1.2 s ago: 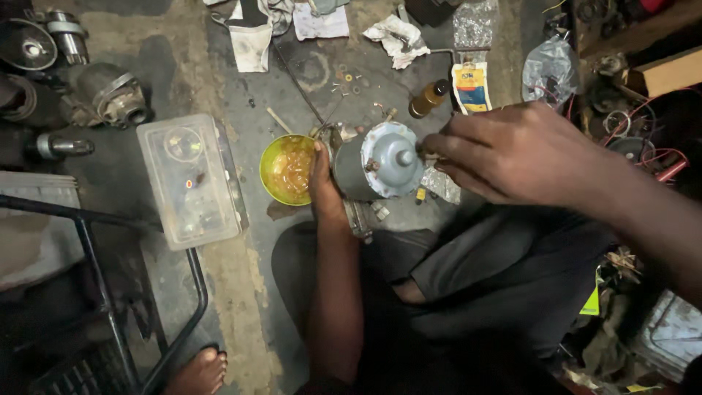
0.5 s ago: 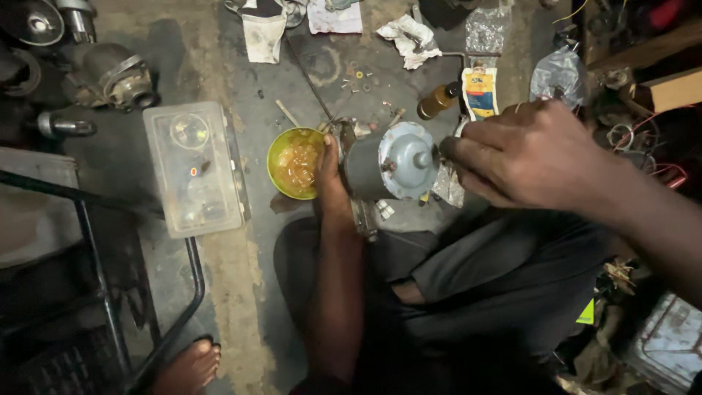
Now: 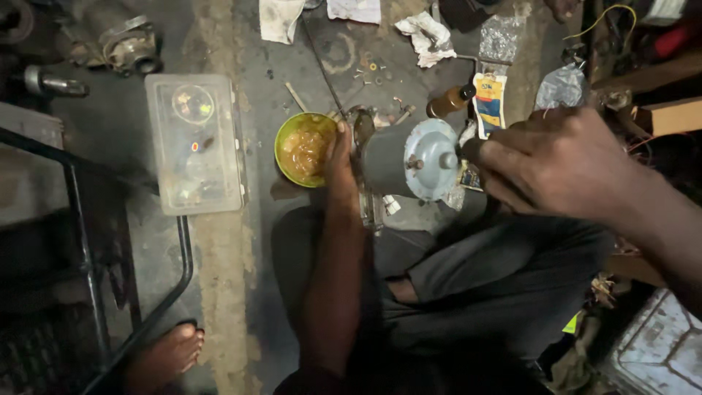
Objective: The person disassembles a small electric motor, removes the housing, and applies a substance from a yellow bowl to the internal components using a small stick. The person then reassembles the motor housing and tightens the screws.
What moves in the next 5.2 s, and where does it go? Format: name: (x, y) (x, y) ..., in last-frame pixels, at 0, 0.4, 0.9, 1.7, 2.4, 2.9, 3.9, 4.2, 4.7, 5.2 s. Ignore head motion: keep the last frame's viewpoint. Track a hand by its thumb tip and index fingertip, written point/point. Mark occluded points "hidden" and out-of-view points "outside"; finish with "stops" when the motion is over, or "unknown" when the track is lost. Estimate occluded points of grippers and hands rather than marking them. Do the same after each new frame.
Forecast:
small grey electric motor: (401, 162) (411, 162) (426, 174) (473, 254) (475, 252) (477, 251) (468, 246) (468, 246) (469, 241) (463, 237)
left hand: (339, 124)/(358, 119) (348, 123)/(365, 121) (364, 130)/(382, 124) (441, 213)/(458, 211) (445, 209)/(462, 209) (451, 208)/(469, 209) (443, 203)/(459, 204) (443, 202)/(460, 205) (443, 200)/(458, 201) (438, 197)/(449, 195)
right hand: (481, 175)/(488, 149) (494, 175)/(511, 152) (500, 190)/(511, 175) (542, 291)/(547, 276) (538, 290)/(548, 277) (537, 295)/(542, 276) (531, 290)/(535, 270) (530, 288)/(536, 274) outside outside

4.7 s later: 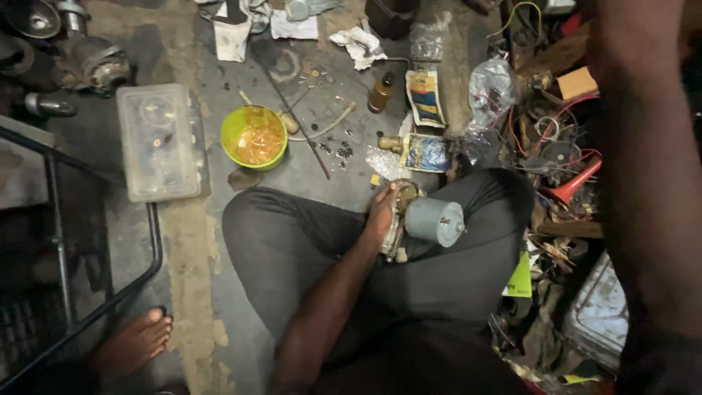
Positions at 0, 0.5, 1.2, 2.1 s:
screwdriver with green handle and yellow shaft: hidden (524, 39) (520, 243) (527, 263)
right hand: (614, 8)/outside (520, 56)/(516, 39) (530, 253)/(515, 248) (552, 286)/(544, 269)

